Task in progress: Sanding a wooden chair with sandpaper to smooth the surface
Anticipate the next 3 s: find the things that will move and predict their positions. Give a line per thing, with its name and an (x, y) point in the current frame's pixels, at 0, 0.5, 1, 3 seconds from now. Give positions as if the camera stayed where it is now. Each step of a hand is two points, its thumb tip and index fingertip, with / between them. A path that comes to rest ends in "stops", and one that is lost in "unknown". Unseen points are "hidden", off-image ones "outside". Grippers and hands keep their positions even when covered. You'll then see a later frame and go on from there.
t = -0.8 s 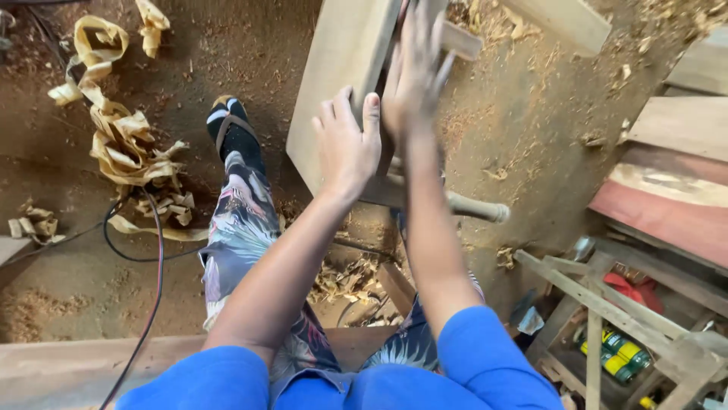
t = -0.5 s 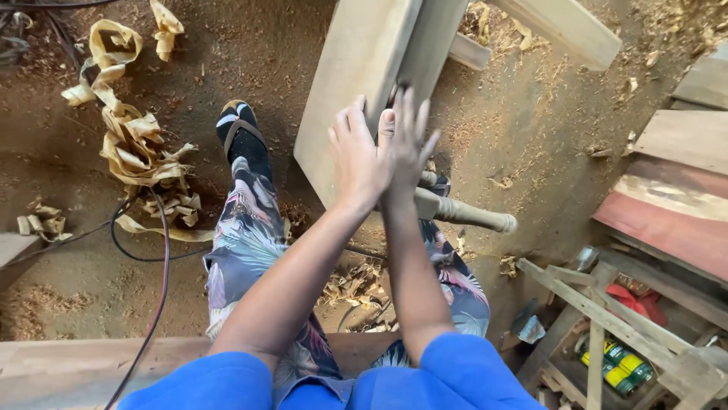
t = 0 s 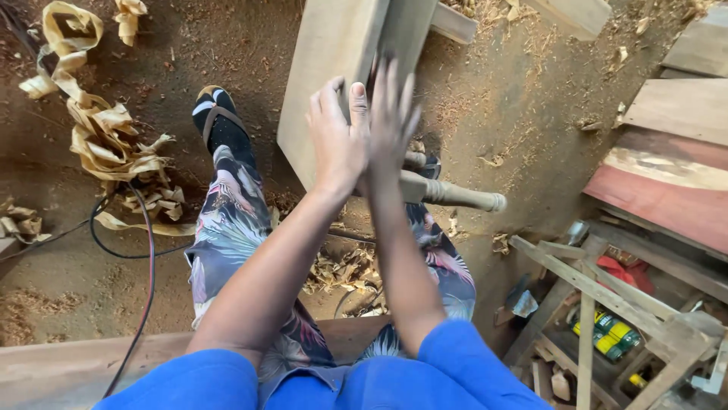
wooden chair: (364, 63) (366, 69) (366, 60) (413, 127)
small piece of sandpaper: (381, 64) (391, 43) (401, 23) (447, 19)
left hand: (357, 89)/(343, 79) (354, 95)/(343, 78) (356, 100)/(340, 80) (475, 53)/outside

